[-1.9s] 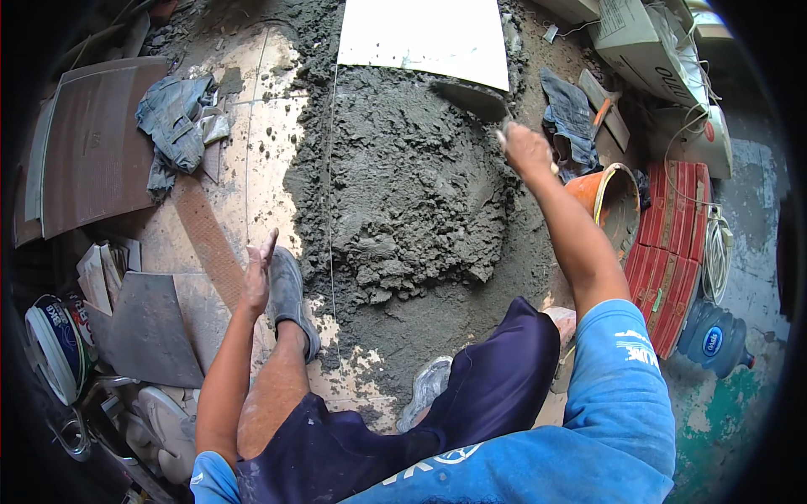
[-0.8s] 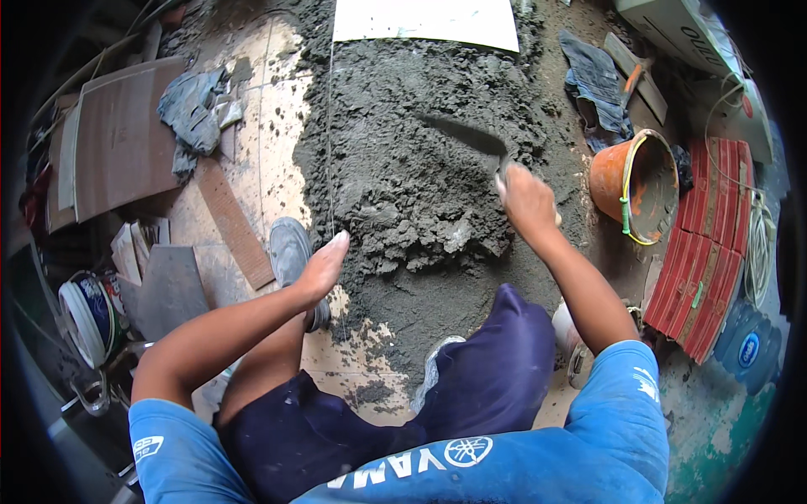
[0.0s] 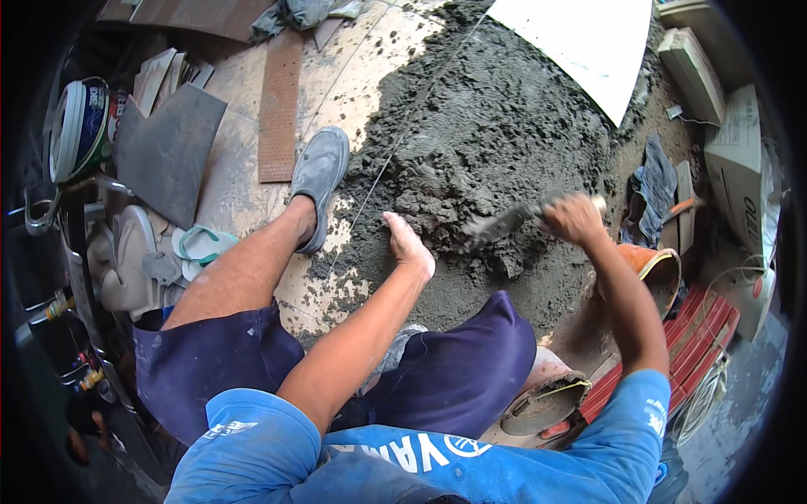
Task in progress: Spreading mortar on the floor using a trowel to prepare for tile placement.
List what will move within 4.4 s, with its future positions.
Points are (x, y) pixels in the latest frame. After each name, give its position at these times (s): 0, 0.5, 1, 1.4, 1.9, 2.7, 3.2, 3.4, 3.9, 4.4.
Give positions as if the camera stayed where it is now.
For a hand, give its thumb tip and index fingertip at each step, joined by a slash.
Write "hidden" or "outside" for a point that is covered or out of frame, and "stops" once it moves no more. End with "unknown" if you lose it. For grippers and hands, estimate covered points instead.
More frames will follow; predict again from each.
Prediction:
steel trowel with wooden handle: (514, 219) (478, 157) (445, 208) (466, 183) (452, 98) (474, 40) (395, 143) (534, 280) (561, 409) (516, 408)
pale pinkish mortar bucket with yellow handle: (543, 397) (543, 397) (543, 397) (543, 397) (543, 397) (543, 397) (543, 397) (543, 397) (566, 399) (545, 400)
left hand: (382, 212)/(396, 216) (375, 206)/(396, 209) (372, 193)/(398, 195) (378, 187)/(397, 199) (351, 153)/(349, 167) (315, 252)/(308, 144) (348, 337)/(324, 324) (383, 367)/(371, 346) (560, 368)/(556, 336) (549, 375)/(545, 367)
right hand: (537, 224)/(555, 218) (499, 177)/(522, 198) (455, 226)/(478, 247) (471, 211)/(490, 238) (490, 126)/(500, 139) (493, 50)/(504, 50) (420, 188)/(438, 194) (515, 355)/(527, 338) (544, 429)/(543, 425) (500, 428)/(498, 428)

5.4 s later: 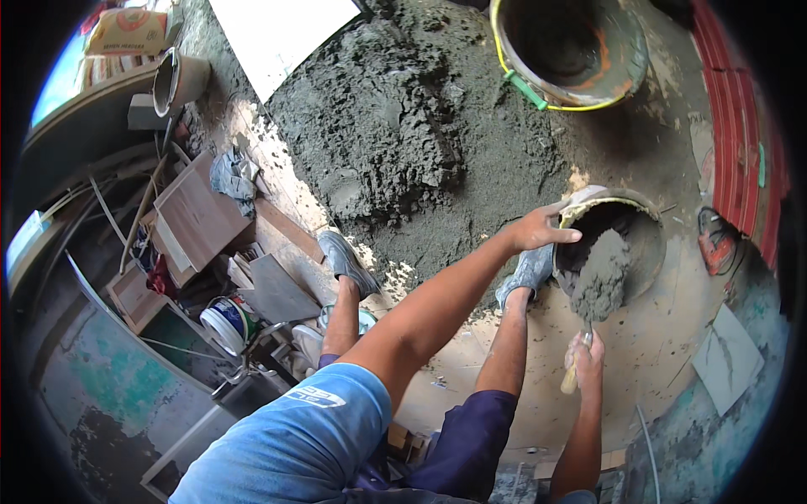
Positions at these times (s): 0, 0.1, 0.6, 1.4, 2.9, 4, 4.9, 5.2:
steel trowel with wooden handle: (596, 290) (595, 298) (440, 153) (431, 141) (408, 46) (323, 71) (389, 29) (401, 91)
left hand: (578, 237)/(573, 204) (521, 244)/(512, 203) (359, 318)/(351, 291) (391, 295)/(389, 264) (388, 292)/(389, 266) (374, 284)/(380, 258) (397, 289)/(399, 266) (392, 290)/(394, 266)
right hand: (576, 337)/(578, 337) (571, 358)/(572, 355) (442, 198)/(457, 195) (453, 127)/(461, 121) (419, 54)/(445, 45) (329, 63)/(344, 48) (402, 20)/(419, 9) (409, 74)/(429, 66)

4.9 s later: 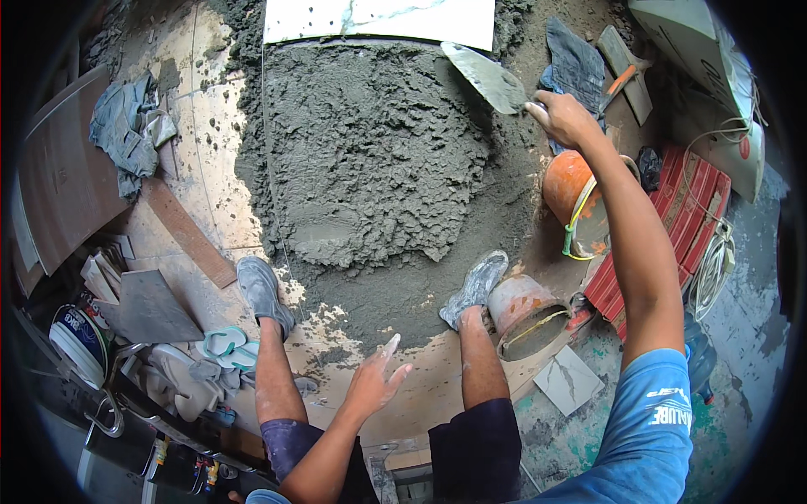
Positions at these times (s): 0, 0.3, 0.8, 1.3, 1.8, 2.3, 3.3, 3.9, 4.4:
steel trowel with wooden handle: (497, 87) (456, 151) (407, 193) (392, 191) (396, 245) (369, 236) (322, 260) (326, 111) (349, 258)
left hand: (407, 367)/(393, 337) (406, 370)/(391, 339) (410, 371)/(394, 339) (408, 382)/(393, 349) (402, 388)/(390, 354) (389, 380)/(375, 351) (371, 379)/(360, 353) stops
right hand: (530, 106)/(539, 103) (490, 154)/(500, 151) (442, 192)/(453, 189) (426, 195)/(439, 192) (418, 267)/(432, 269) (370, 270)/(380, 278) (333, 294)/(341, 296) (352, 125)/(374, 136) (381, 271)/(399, 265)

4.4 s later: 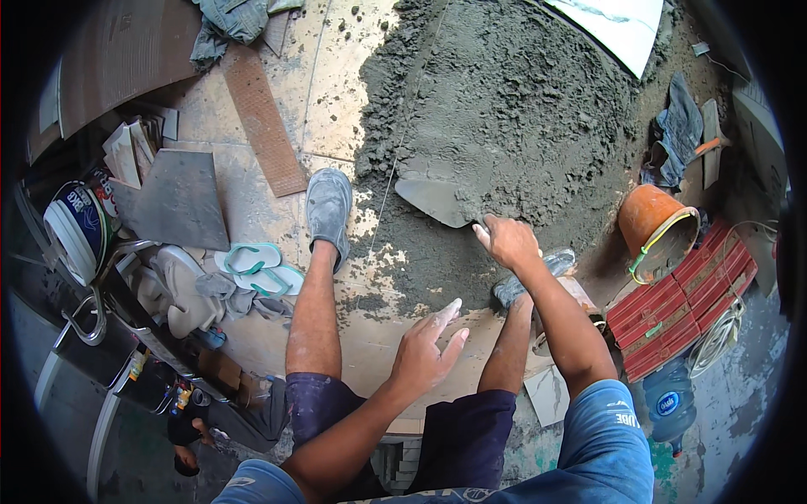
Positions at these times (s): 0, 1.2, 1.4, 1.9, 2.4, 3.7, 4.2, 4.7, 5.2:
steel trowel with wooden handle: (445, 205) (477, 169) (485, 162) (547, 52) (635, 135) (612, 181) (578, 214) (595, 124) (533, 228)
left hand: (462, 334)/(456, 301) (464, 336)/(459, 304) (462, 336)/(457, 305) (437, 337)/(431, 307) (335, 426)/(315, 391) (341, 400)/(325, 368) unknown
right hand: (478, 229)/(492, 229) (508, 187)/(517, 186) (515, 184)/(528, 183) (556, 91)/(561, 104) (620, 153)/(610, 162) (611, 206)/(608, 223) (587, 242)/(586, 245) (607, 170)/(609, 162) (561, 253)/(568, 239)

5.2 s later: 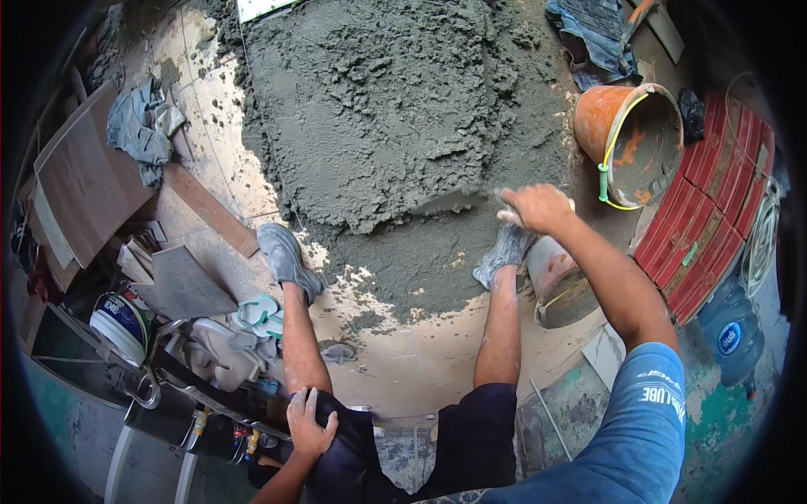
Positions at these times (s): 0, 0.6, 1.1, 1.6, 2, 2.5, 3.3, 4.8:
steel trowel with wooden handle: (460, 200) (492, 82) (419, 109) (430, 83) (543, 29) (538, 221) (539, 288) (487, 89)
right hand: (503, 213)/(510, 194) (506, 116)/(511, 134) (408, 150)/(412, 163) (467, 113)/(474, 115) (514, 92)/(537, 92) (520, 277)/(530, 276) (535, 315)/(531, 315) (476, 121)/(474, 135)

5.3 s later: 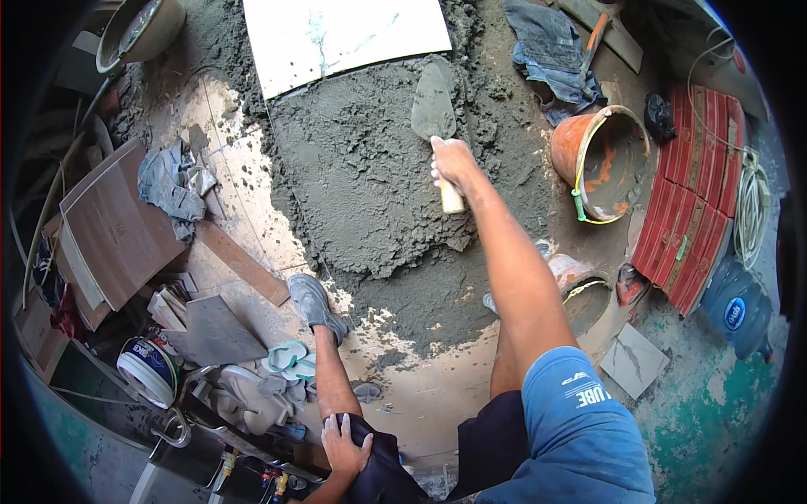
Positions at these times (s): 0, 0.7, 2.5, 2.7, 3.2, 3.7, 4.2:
steel trowel with wooden handle: (434, 113) (451, 100) (463, 167) (457, 149) (461, 186) (468, 225) (403, 253)
right hand: (432, 136)/(431, 157) (452, 132)/(463, 138) (494, 175)/(507, 174) (488, 159)/(501, 160) (492, 199)/(501, 195) (492, 250)/(503, 245) (410, 288)/(422, 289)

